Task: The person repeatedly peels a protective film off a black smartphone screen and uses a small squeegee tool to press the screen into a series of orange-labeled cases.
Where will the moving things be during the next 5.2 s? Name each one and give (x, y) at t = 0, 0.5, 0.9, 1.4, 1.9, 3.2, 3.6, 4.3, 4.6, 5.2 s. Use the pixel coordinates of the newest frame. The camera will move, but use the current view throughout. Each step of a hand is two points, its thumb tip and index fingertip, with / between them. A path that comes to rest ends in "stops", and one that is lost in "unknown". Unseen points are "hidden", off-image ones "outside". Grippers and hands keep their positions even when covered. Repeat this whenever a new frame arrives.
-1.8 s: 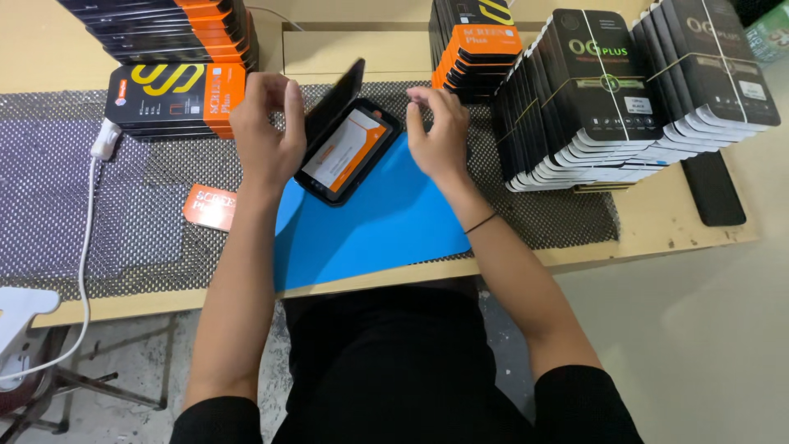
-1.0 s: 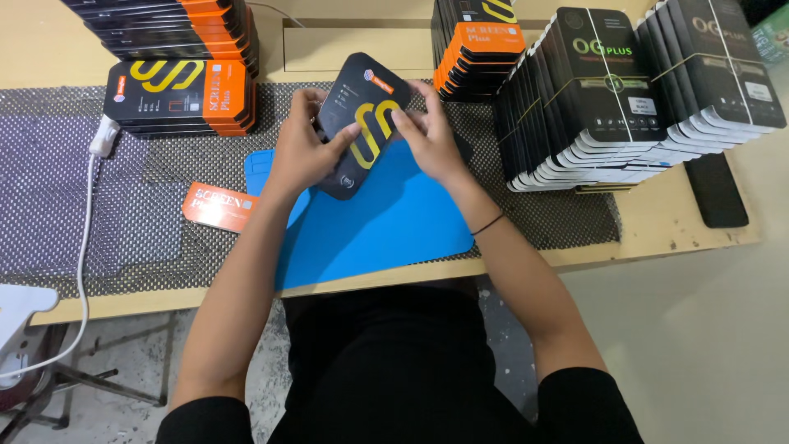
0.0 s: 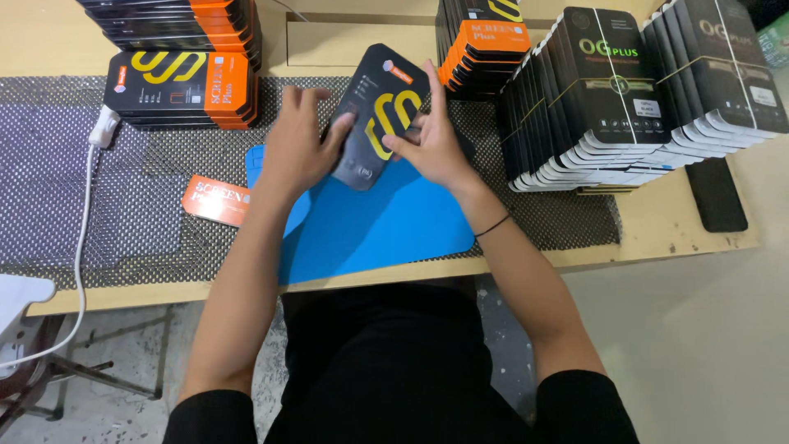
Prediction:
black tin case with yellow logo: (376, 117) (394, 105) (412, 88) (410, 84) (405, 103) (392, 112) (383, 101) (437, 9) outside outside
orange Screen Plus sleeve: (217, 201) (240, 198) (345, 152) (353, 114) (358, 141) (392, 159) (390, 151) (453, 68) (480, 25) (504, 24)
left hand: (346, 114)/(320, 95) (273, 202)/(224, 192) (354, 190)/(333, 120) (373, 152)/(343, 78) (376, 166)/(363, 94) (373, 140)/(366, 125) (372, 136)/(361, 115) (344, 102)/(353, 99) (345, 103)/(353, 112) (324, 96)/(313, 93)
right hand: (386, 137)/(433, 62) (404, 125)/(456, 67) (417, 112)/(479, 64) (419, 108)/(483, 67) (411, 126)/(470, 71) (411, 131)/(436, 74) (404, 129)/(422, 79) (418, 80)/(460, 22) (453, 22)/outside (428, 50)/(452, 10)

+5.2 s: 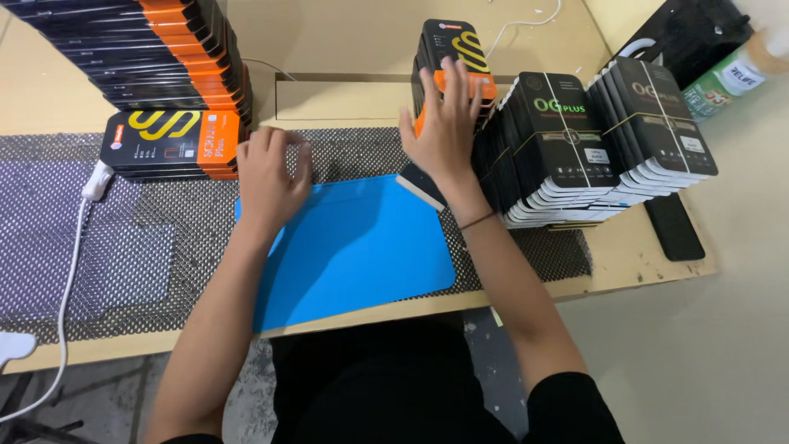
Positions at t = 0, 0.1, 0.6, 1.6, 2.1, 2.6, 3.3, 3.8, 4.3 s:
black tin case with yellow logo: (170, 139) (170, 139) (187, 144) (384, 144) (378, 140) (376, 134) (415, 132) (352, 205) (356, 221)
orange Screen Plus sleeve: (218, 138) (218, 138) (239, 138) (357, 186) (347, 181) (340, 178) (272, 161) (239, 139) (224, 143)
left hand: (309, 148)/(299, 146) (297, 148)/(280, 138) (261, 168)/(223, 130) (384, 221)/(356, 147) (368, 201)/(328, 130) (362, 203)/(324, 125) (300, 188)/(248, 119) (272, 147)/(241, 109) (400, 261)/(330, 224)
right hand: (403, 106)/(422, 73) (387, 134)/(395, 107) (367, 202)/(359, 181) (398, 152)/(415, 131) (399, 149)/(419, 128) (400, 143)/(427, 118) (440, 128)/(456, 108) (366, 189)/(378, 151) (388, 192)/(376, 175)

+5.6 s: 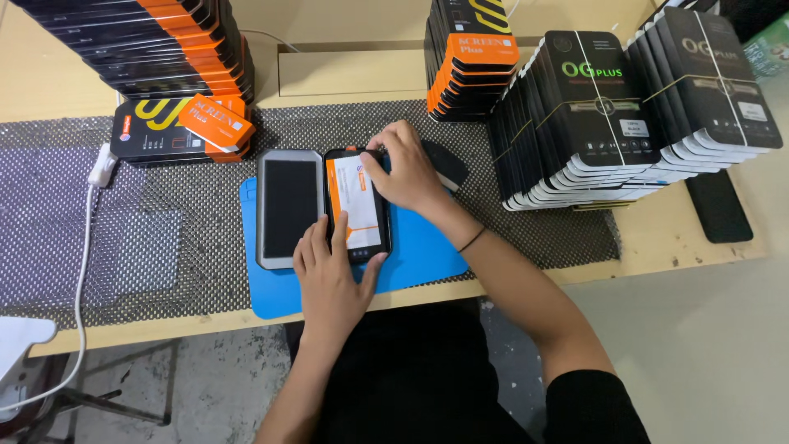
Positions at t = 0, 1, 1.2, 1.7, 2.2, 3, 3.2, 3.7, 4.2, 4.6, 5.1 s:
black tin case with yellow logo: (327, 207) (326, 191) (323, 167) (323, 164) (319, 145) (326, 118) stops
black smartphone screen: (361, 206) (409, 125) (420, 127) (420, 146) (417, 148) (363, 211) (358, 228) (358, 240) stops
clear printed protective film: (361, 206) (408, 125) (419, 127) (419, 146) (416, 148) (361, 211) (357, 227) (360, 240) (353, 245) (403, 278) (407, 265)
left hand: (382, 255)/(341, 215) (384, 244)/(353, 202) (383, 220)/(348, 181) (394, 224)/(348, 159) (382, 197)/(352, 155) (325, 205)/(332, 196) (346, 245)/(334, 216) (404, 320)/(377, 286) (379, 305)/(382, 285) (375, 306)/(381, 291) (376, 308)/(382, 292)
right hand: (365, 159)/(371, 150) (465, 93)/(454, 76) (470, 93)/(464, 75) (457, 98)/(449, 80) (453, 98)/(444, 81) (376, 156)/(362, 146) (364, 177)/(354, 166) (353, 190)/(358, 186) (362, 258)/(366, 254) (447, 285)/(446, 283) (455, 253)/(453, 255)

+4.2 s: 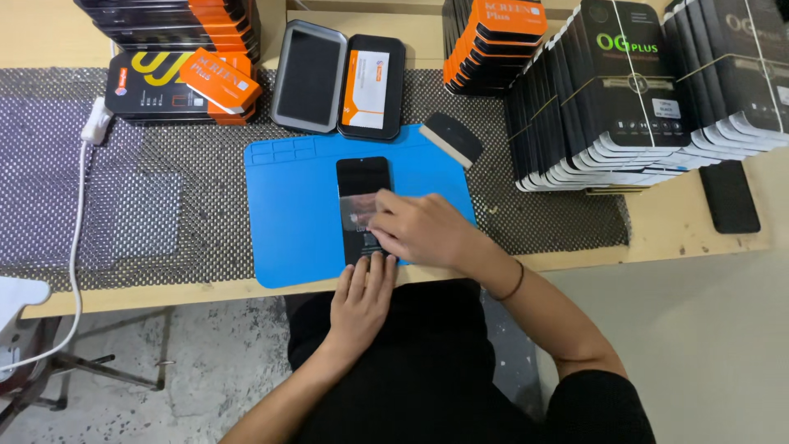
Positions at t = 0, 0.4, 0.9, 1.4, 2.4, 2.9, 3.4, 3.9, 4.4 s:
clear printed protective film: (362, 218) (412, 254) (417, 241) (411, 244) (346, 279) (345, 292) (357, 278) (362, 224) (367, 211)
right hand: (376, 231)/(379, 227) (461, 262)/(460, 260) (471, 230)/(468, 232) (463, 242)/(463, 245) (324, 334)/(344, 334) (305, 346)/(325, 352) (361, 298)/(360, 300) (379, 181)/(383, 185) (436, 148)/(446, 123)

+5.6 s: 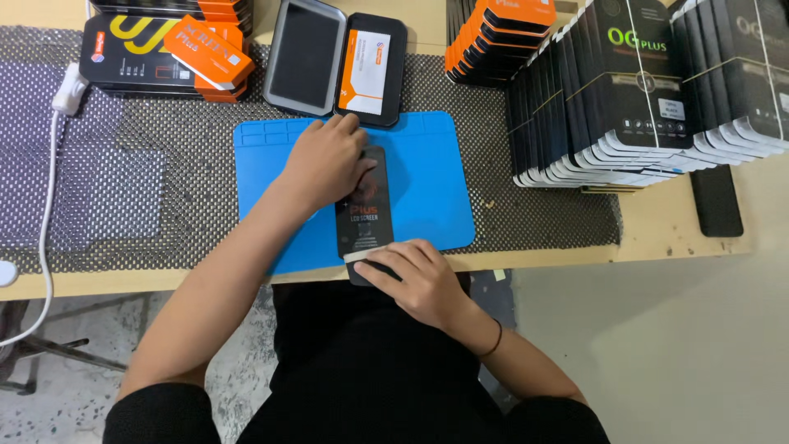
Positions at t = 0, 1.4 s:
left hand: (368, 163)/(358, 146) (368, 146)/(357, 138)

